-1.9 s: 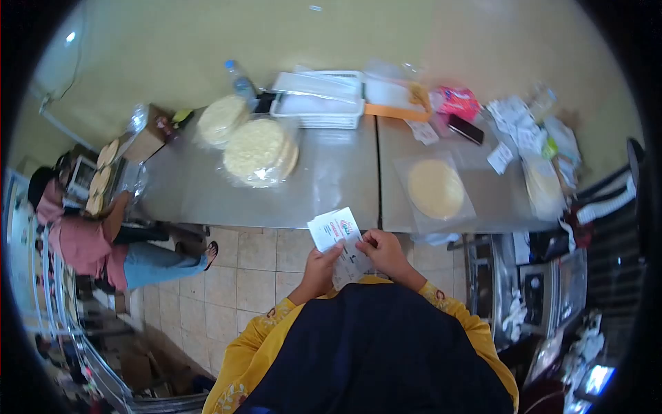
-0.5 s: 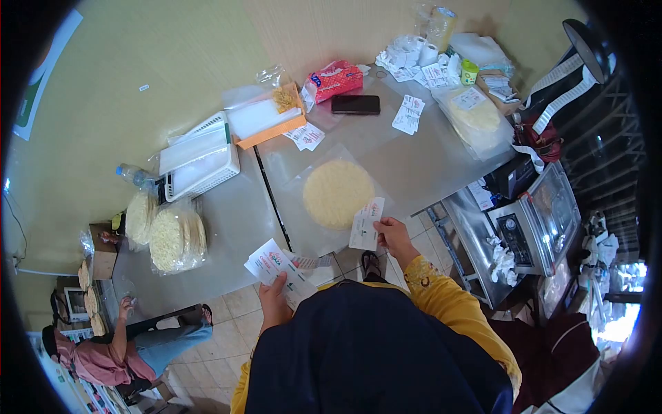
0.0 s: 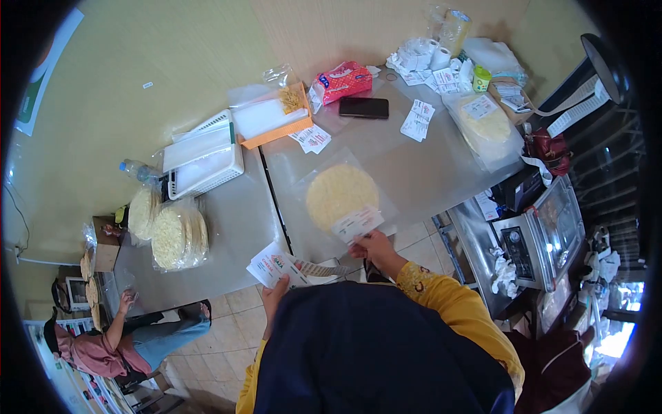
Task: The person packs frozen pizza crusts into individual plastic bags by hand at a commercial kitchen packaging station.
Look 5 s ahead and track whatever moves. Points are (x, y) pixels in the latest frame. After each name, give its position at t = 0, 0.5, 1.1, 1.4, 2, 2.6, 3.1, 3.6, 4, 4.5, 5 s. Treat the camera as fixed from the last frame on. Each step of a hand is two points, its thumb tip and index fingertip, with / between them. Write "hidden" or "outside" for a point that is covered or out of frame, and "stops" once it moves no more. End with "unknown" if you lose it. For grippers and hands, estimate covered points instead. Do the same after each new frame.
stack of printed paper labels: (276, 270) (278, 278) (276, 284) (275, 286) (289, 279) (306, 259) (317, 247) (327, 223) (282, 254) (172, 320) (210, 282)
single printed paper label: (358, 223) (349, 219) (343, 200) (339, 197) (340, 197) (436, 142) (491, 111) stops
bagged pizza crust: (342, 198) (342, 198) (342, 198) (342, 198) (342, 199) (474, 123) (491, 125) stops
long white sticker strip: (316, 270) (315, 272) (314, 271) (307, 272) (300, 268) (319, 256) (326, 252) (338, 222) (337, 229) (278, 223) (357, 139)
left hand: (286, 278)/(284, 266) (283, 280)/(278, 269) (282, 284)/(279, 273) (278, 286)/(278, 275) (283, 277)/(280, 263) (299, 262)/(294, 249) (305, 253)/(301, 237) (309, 225)/(316, 207) (276, 240)/(292, 217) (196, 292)/(203, 254) (241, 261)/(256, 215)
right hand: (357, 234)/(356, 232) (352, 226)/(351, 228) (348, 208)/(343, 211) (343, 204)/(339, 208) (357, 204)/(351, 202) (493, 111)/(487, 108) (528, 130)/(531, 135) (385, 204)/(377, 189) (312, 226)/(311, 212) (286, 259)/(287, 248) (377, 125)/(355, 118)

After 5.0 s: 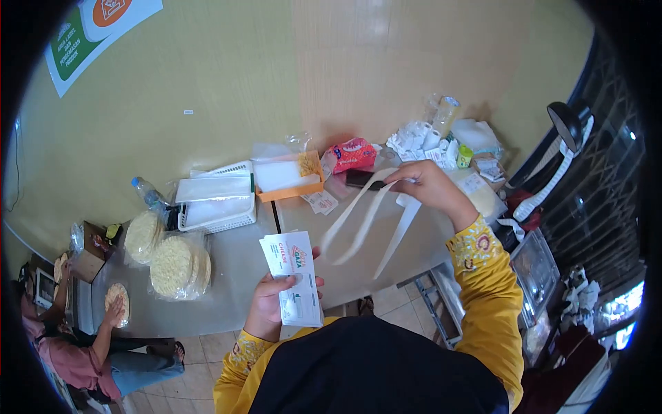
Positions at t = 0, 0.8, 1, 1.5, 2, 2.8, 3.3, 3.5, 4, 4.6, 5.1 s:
stack of printed paper labels: (294, 277) (359, 204) (361, 195) (352, 186) (356, 180) (344, 192) hidden hidden hidden hidden hidden
long white sticker strip: (370, 202) (392, 147) (399, 161) (399, 161) (399, 161) (399, 161) hidden hidden hidden hidden hidden
left hand: (291, 279)/(303, 246) (348, 226)/(348, 223) (350, 218)/(351, 215) (347, 205)/(340, 204) (357, 196)/(340, 193) (268, 314)/(266, 310) (193, 393)/(190, 391) (199, 402)/(196, 400) (207, 410)/(205, 409) (204, 407)/(203, 405) (208, 413)/(206, 413)
right hand: (401, 188)/(388, 182) (403, 140)/(401, 130) (372, 190)/(367, 179) (372, 185)/(362, 167) (372, 184)/(368, 167) (319, 273)/(318, 268) (219, 242)/(213, 234) (186, 226)/(187, 218) (134, 271)/(135, 266) (132, 268)/(133, 264) (117, 263)/(116, 259)

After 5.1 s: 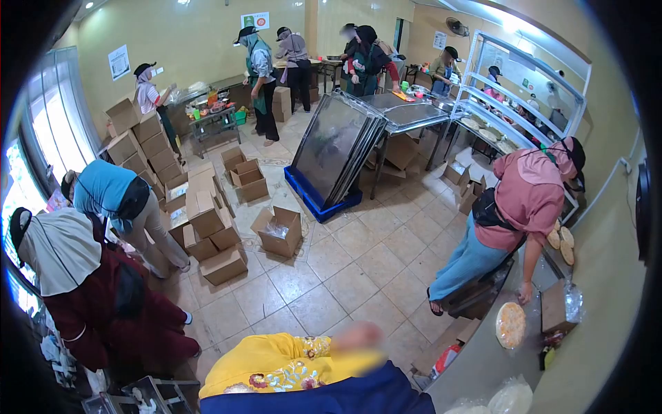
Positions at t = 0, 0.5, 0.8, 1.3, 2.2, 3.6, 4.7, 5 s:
clear plastic bag: hidden hidden (377, 335) (377, 316) hidden (422, 358) (417, 362) (477, 345)
left hand: (377, 338)/(380, 335) (400, 346)/(416, 325) (370, 337)/(369, 335) (357, 285)/(358, 288) (367, 321)/(375, 321) (396, 359)/(420, 365) (401, 340)/(425, 331) (457, 332)/(482, 317)
right hand: (522, 403)/(526, 401) (404, 344)/(401, 348) (374, 346)/(376, 350) (400, 341)/(399, 342) (376, 331)/(389, 338) (403, 353)/(418, 350) outside outside

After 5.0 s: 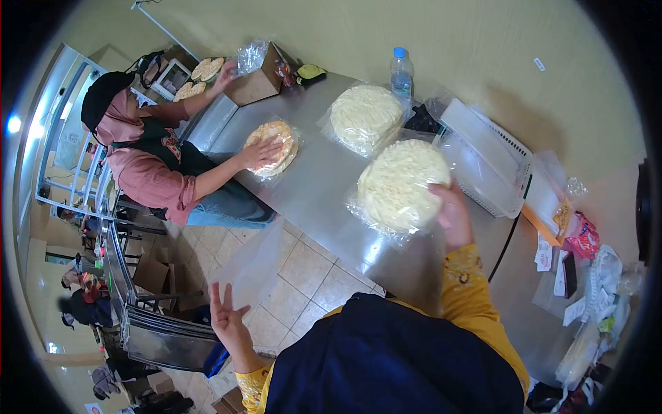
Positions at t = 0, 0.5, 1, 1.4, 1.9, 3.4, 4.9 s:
clear plastic bag: (251, 267) (363, 174) (432, 178) (424, 210) (411, 210) (397, 190) (505, 296)
film-wrapped cheese pizza crust: (405, 183) (467, 235) (452, 286) (422, 288) (426, 262) (414, 196) (505, 291)
left hand: (236, 311)/(213, 285) (313, 222)/(300, 170) (406, 203)/(418, 169) (379, 230)/(409, 213) (378, 233)/(384, 226) (402, 239)/(398, 240) (383, 329)/(384, 326)
right hand: (435, 184)/(435, 166) (481, 226)/(464, 208) (478, 263)/(457, 247) (451, 267)/(429, 252) (455, 249)/(436, 232) (453, 203)/(438, 183) (497, 305)/(502, 297)

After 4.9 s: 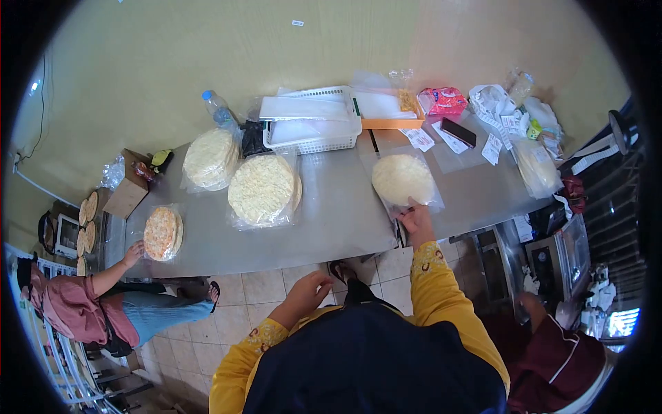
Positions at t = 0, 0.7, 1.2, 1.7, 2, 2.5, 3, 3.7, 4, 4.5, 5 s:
clear plastic bag: hidden hidden hidden hidden hidden hidden (217, 392) (202, 337) (218, 320) (237, 324) (238, 315)
left hand: (331, 287)/(330, 284) (284, 286)/(284, 284) (281, 295)/(280, 292) (275, 310)/(272, 308) (272, 327)/(269, 324) (255, 360)/(249, 356) (196, 380)/(198, 375) (181, 366)/(183, 363) (194, 346)/(178, 342) (221, 333)/(217, 328) (230, 337)/(231, 320)
right hand: (410, 196)/(410, 189) (359, 134)/(357, 132) (275, 127)/(269, 123) (257, 129)/(253, 125) (249, 130)/(246, 126) (226, 152)/(223, 150) (187, 368)/(180, 358) (228, 306)/(232, 306) (222, 315)/(224, 306) (235, 325)/(235, 314) (265, 305)/(260, 306)

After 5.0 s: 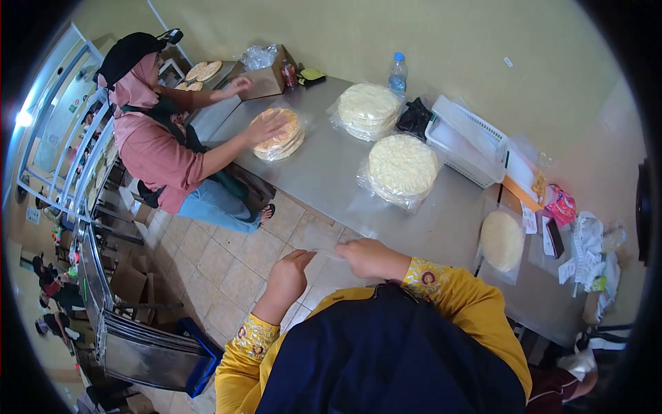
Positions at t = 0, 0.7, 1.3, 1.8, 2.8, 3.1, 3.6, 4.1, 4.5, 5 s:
clear plastic bag: (323, 254) (339, 248) (323, 212) (304, 168) (429, 158) (423, 156) (421, 160) (417, 151) (418, 159) (414, 176)
film-wrapped cheese pizza crust: (402, 166) (402, 166) (398, 165) (440, 158) (425, 239) (435, 219) (432, 200) (429, 172) (426, 174) (407, 181)
left hand: (300, 268)/(314, 254) (305, 265)/(313, 242) (307, 292)/(296, 268) (282, 221)/(268, 181) (402, 180)/(420, 155) (394, 192)/(417, 171) (399, 184)/(395, 183) (416, 190)/(411, 192) (423, 197)/(418, 196) (439, 222)/(440, 220)
right hand: (352, 262)/(348, 260) (429, 186)/(437, 180) (424, 161)/(416, 159) (468, 168)/(457, 156) (470, 213)/(441, 203) (477, 205)/(448, 191) (480, 202)/(458, 181) (471, 174)/(451, 156) (454, 179)/(438, 167) (425, 190)/(415, 187)

